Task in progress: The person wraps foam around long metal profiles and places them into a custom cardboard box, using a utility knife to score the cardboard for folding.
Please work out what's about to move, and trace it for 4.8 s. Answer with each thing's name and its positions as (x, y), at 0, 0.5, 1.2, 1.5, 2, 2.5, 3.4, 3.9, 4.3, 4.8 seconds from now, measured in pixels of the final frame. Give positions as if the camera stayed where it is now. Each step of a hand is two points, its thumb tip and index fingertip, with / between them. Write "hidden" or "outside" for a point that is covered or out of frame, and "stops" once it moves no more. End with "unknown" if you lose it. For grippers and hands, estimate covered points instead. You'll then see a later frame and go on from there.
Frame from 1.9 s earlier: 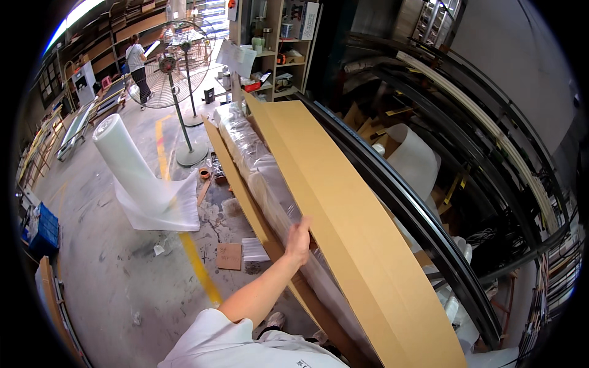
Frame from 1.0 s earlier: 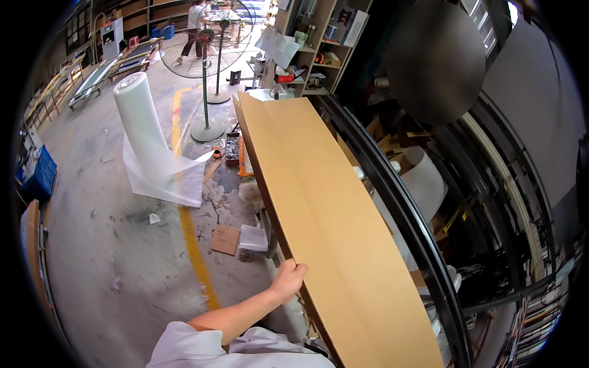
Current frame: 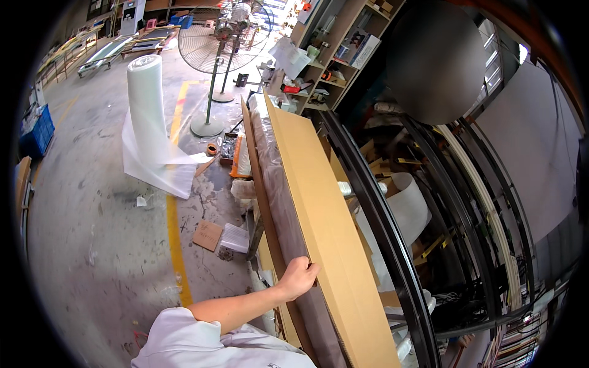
long cardboard sheet: (336, 244) (344, 246) (384, 334) outside outside outside outside outside outside (371, 339)
left hand: (317, 265)/(313, 277) (307, 248)/(308, 253) (259, 225)/(263, 224) (261, 211)/(260, 213) (364, 367)/(370, 356) outside outside outside outside outside
right hand: outside outside outside/(352, 356) outside outside outside unknown

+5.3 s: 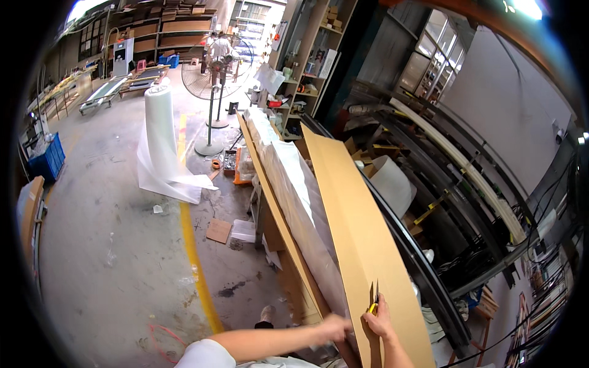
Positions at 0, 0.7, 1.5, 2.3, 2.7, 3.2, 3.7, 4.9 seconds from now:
long cardboard sheet: (366, 244) (356, 222) (342, 194) (327, 193) (313, 170) (296, 153) (295, 152) (303, 159)
yellow-handled scissors: (374, 303) (344, 276) (342, 281) (306, 184) (289, 164) (277, 145) (277, 142) (288, 153)
left hand: (352, 325)/(352, 331) (277, 158)/(296, 147) (302, 178)/(299, 182) (288, 203)/(285, 208) (266, 157)/(267, 159) (265, 152)/(266, 150) stops
right hand: (365, 314)/(382, 295) (327, 298)/(352, 275) (345, 308)/(351, 287) (303, 186)/(305, 176) (286, 163)/(283, 159) (272, 143)/(269, 144) (271, 140)/(267, 143) (282, 152)/(278, 157)

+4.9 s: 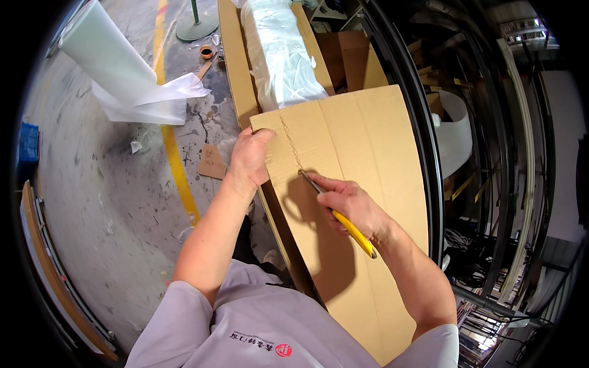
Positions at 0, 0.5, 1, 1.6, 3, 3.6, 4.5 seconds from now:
long cardboard sheet: (368, 248) (375, 239) (381, 249) (372, 267) (373, 272) (381, 308) (376, 319)
yellow-handled scissors: (340, 216) (351, 260) (349, 256) (368, 315) (365, 335) (367, 340) (374, 365)
left hand: (274, 132)/(284, 122) (276, 135)/(285, 129) (304, 223)/(307, 212) (296, 214)/(300, 201) (306, 250)/(308, 238) (332, 315)/(332, 309) (333, 315)/(334, 311)
right hand: (324, 200)/(309, 180) (338, 247)/(324, 225) (335, 244)/(322, 220) (358, 308)/(348, 289) (359, 331)/(351, 317) (362, 338)/(356, 323) (369, 363)/(365, 353)

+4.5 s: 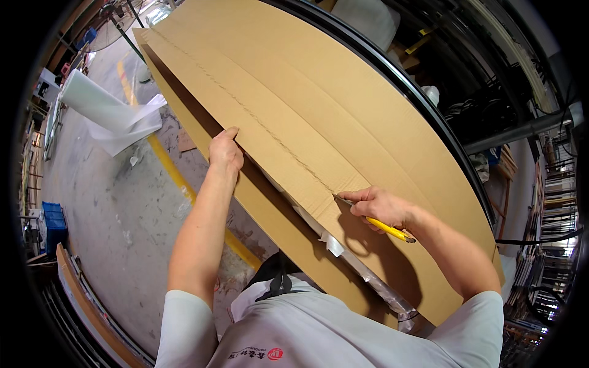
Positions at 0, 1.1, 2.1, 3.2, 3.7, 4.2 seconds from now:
long cardboard sheet: (308, 120) (387, 186) (376, 200) (410, 248) (414, 263) (424, 285)
yellow-handled scissors: (377, 223) (441, 295) (405, 294) (435, 330) (440, 342) (444, 346)
left hand: (237, 127)/(241, 125) (276, 172)/(281, 176) (317, 228)/(319, 235) (382, 293)/(381, 286) (383, 293)/(381, 285) (404, 323)/(406, 314)
right hand: (354, 211)/(339, 196) (418, 281)/(404, 266) (377, 262)/(360, 247) (408, 307)/(397, 293) (424, 330)/(415, 320) (426, 333)/(417, 323)

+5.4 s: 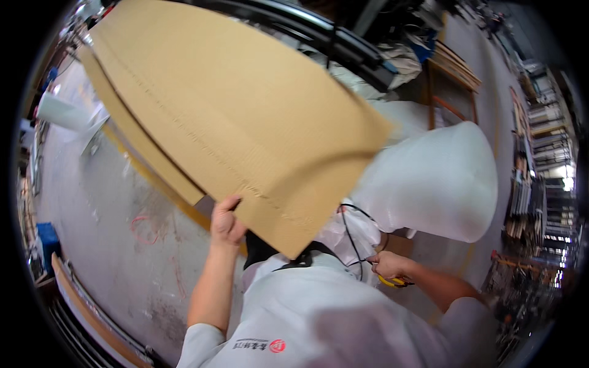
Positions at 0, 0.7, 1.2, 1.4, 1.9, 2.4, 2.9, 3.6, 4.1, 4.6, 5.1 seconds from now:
long cardboard sheet: (230, 101) (206, 94) (178, 69) (160, 63) (139, 63) (128, 42) (97, 60) (103, 47) (99, 43) (101, 38) (102, 35)
yellow-handled scissors: (386, 277) (472, 205) (473, 197) stops
left hand: (236, 197)/(240, 183) (232, 194)/(239, 185) (312, 207)/(318, 199) (287, 235)/(291, 237) (121, 152)/(116, 132) (121, 69)/(124, 64) (105, 92)/(107, 87) (92, 81)/(93, 81) (87, 67)/(91, 64) (97, 54)/(96, 55) (94, 41)/(94, 43)
right hand: (371, 266)/(364, 257) (455, 180)/(462, 172) (194, 148)/(195, 118) (195, 122)/(192, 104) (204, 151)/(190, 137) (217, 177)/(206, 153) (118, 112)/(118, 94) (106, 86)/(113, 87) (114, 95)/(117, 83) (107, 64)/(110, 65) (114, 60)/(118, 62)

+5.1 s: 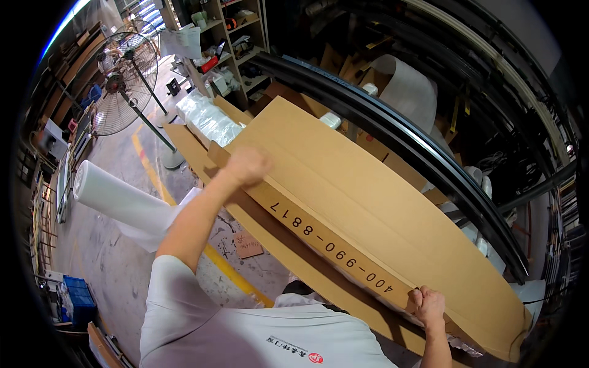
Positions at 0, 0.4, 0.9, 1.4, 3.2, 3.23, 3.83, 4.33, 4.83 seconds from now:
long cardboard sheet: (354, 207) (355, 208) (409, 242) (427, 269) (467, 300) (467, 301) (448, 273) (470, 311) (489, 318)
left hand: (271, 166)/(264, 166) (265, 158)/(265, 143) (305, 174)/(306, 162) (298, 169)/(300, 159) (369, 232)/(363, 220) (371, 233)/(364, 221) (372, 230)/(368, 216) (390, 246)/(395, 231) (451, 179)/(426, 173)
right hand: (414, 292)/(421, 297) (415, 290)/(418, 295) (347, 240)/(353, 241) (453, 314)/(469, 306) (493, 331)/(497, 338) (492, 331)/(496, 338) (431, 327)/(456, 309) (441, 324)/(466, 304) (502, 323)/(501, 309)

